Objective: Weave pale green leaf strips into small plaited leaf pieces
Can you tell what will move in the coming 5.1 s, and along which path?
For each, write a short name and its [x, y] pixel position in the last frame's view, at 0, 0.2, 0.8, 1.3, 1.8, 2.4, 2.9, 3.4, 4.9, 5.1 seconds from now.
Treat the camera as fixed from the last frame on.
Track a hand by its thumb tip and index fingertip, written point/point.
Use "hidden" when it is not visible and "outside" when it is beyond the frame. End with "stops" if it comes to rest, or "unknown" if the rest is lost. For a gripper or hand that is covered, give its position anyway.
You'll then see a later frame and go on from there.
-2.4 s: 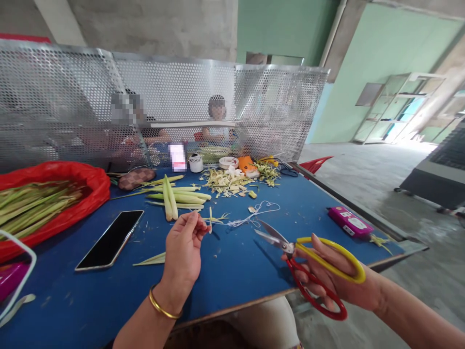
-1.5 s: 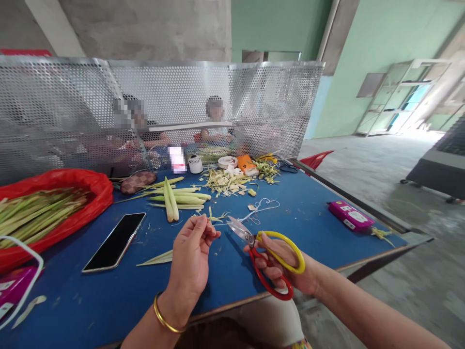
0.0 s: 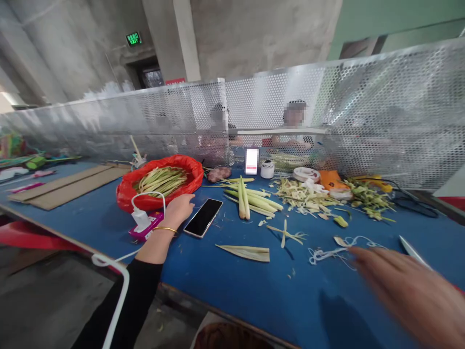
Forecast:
pale green tapered leaf: [246, 252] [246, 252] [307, 192] [285, 213] [293, 208] [305, 213] [307, 207] [299, 212] [314, 209] [322, 204]
left hand: [193, 203]/[197, 197] [198, 206]/[203, 194] [286, 192]/[278, 189] [296, 211]/[298, 215] [278, 198]/[277, 204] [300, 218]/[296, 223] [292, 212]/[295, 210] [294, 212]/[290, 216] [284, 218]/[294, 222] [273, 207]/[282, 207]
right hand: [335, 271]/[328, 257] [286, 257]/[279, 253] [312, 207]/[315, 218] [303, 212]/[302, 223] [308, 211]/[309, 217] [310, 212]/[310, 217] [319, 207]/[318, 213] [305, 213]/[303, 216] [330, 202]/[328, 211] [343, 198]/[340, 207]

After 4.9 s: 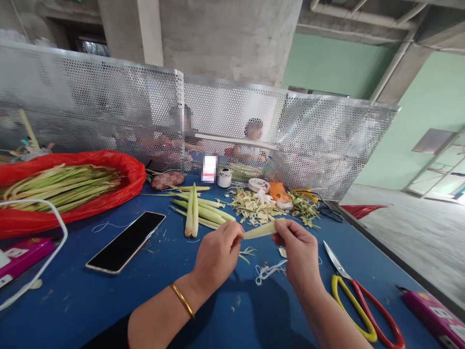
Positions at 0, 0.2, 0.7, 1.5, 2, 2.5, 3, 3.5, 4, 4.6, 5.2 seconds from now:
pale green tapered leaf: [260, 231] [268, 225] [253, 242] [236, 274] [247, 252] [260, 210] [236, 221] [237, 221] [240, 216] [246, 217] [245, 216]
left hand: [232, 239]/[242, 244] [221, 226]/[231, 225] [258, 244]/[254, 254] [255, 237]/[254, 247] [255, 247]/[249, 257] [221, 209]/[215, 206] [244, 231]/[244, 241] [246, 230]/[242, 242] [249, 236]/[244, 240] [254, 240]/[251, 243] [255, 240]/[251, 244]
right hand: [276, 218]/[274, 228] [287, 214]/[284, 224] [258, 230]/[257, 237] [251, 235]/[252, 239] [253, 237]/[250, 237] [275, 219]/[273, 224] [245, 239]/[246, 241] [249, 245]/[240, 248] [251, 241]/[246, 248] [253, 241]/[255, 236] [251, 237]/[257, 234]

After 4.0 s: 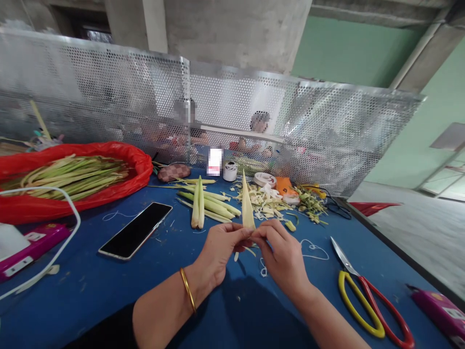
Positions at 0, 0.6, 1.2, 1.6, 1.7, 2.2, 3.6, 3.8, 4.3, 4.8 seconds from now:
right hand: [258, 233]/[253, 240] [259, 234]/[262, 229] [258, 229]/[264, 227] [262, 231]/[258, 233] [262, 231]/[256, 235] [262, 230]/[259, 236] [259, 231]/[259, 233] [261, 231]/[254, 236] [261, 230]/[255, 234] [260, 231]/[259, 236]

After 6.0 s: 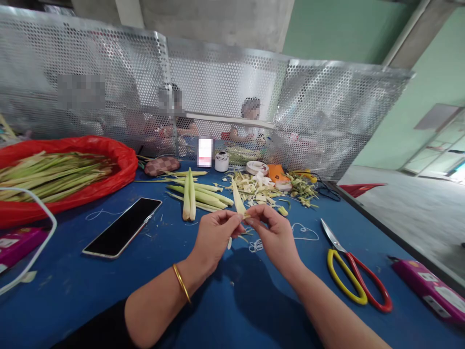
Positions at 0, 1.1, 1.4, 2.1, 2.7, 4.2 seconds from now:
pale green tapered leaf: [238, 201] [246, 208] [245, 205] [240, 197] [242, 198] [244, 208]
right hand: [248, 218]/[247, 217] [250, 222]/[242, 225] [251, 223]/[240, 225] [247, 217]/[247, 222] [248, 217]/[252, 219] [249, 221]/[245, 227]

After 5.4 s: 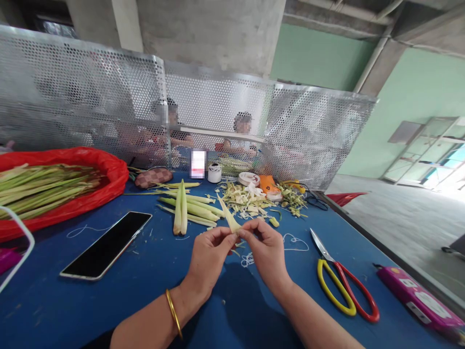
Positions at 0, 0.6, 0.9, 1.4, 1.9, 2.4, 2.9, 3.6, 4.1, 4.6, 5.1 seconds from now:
pale green tapered leaf: [230, 217] [231, 219] [232, 224] [226, 223] [229, 218] [234, 218] [232, 222] [229, 225] [234, 218] [234, 222] [239, 214]
left hand: [242, 234]/[241, 238] [234, 230]/[232, 235] [233, 234]/[231, 236] [236, 232]/[236, 239] [237, 233]/[240, 243] [238, 232]/[239, 241] [235, 233]/[235, 239] [237, 231]/[236, 231] [243, 237]/[242, 233] [240, 237]/[237, 234] [239, 231]/[235, 231]
right hand: [241, 230]/[241, 234] [239, 232]/[234, 236] [241, 233]/[233, 237] [239, 234]/[236, 241] [236, 235]/[238, 231] [238, 231]/[242, 227] [240, 233]/[237, 239] [236, 234]/[237, 237] [241, 229]/[249, 225] [237, 237]/[241, 228] [238, 231]/[245, 225]

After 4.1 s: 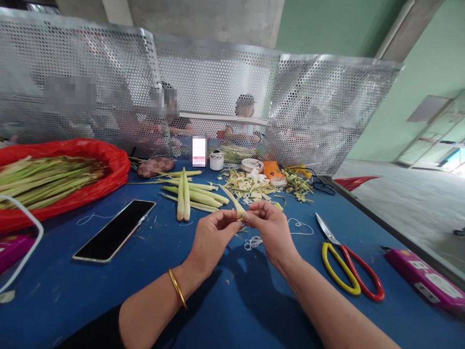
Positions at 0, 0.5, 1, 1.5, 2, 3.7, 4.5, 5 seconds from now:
scissors with red and yellow handles: [340, 253] [340, 253] [340, 253] [340, 253] [340, 253] hidden [278, 277] [275, 275]
pale green tapered leaf: [235, 204] [234, 207] [240, 199] [252, 210] [255, 211] [237, 199] [241, 204] [254, 214]
left hand: [244, 222]/[243, 217] [241, 221]/[239, 219] [240, 216]/[237, 216] [237, 218]/[238, 217] [237, 218]/[237, 218] [226, 205]/[228, 208] [233, 211]/[233, 210] [242, 221]/[241, 219]
right hand: [242, 214]/[250, 210] [238, 222]/[242, 213] [239, 216]/[246, 210] [238, 217]/[238, 215] [237, 215]/[242, 217] unknown

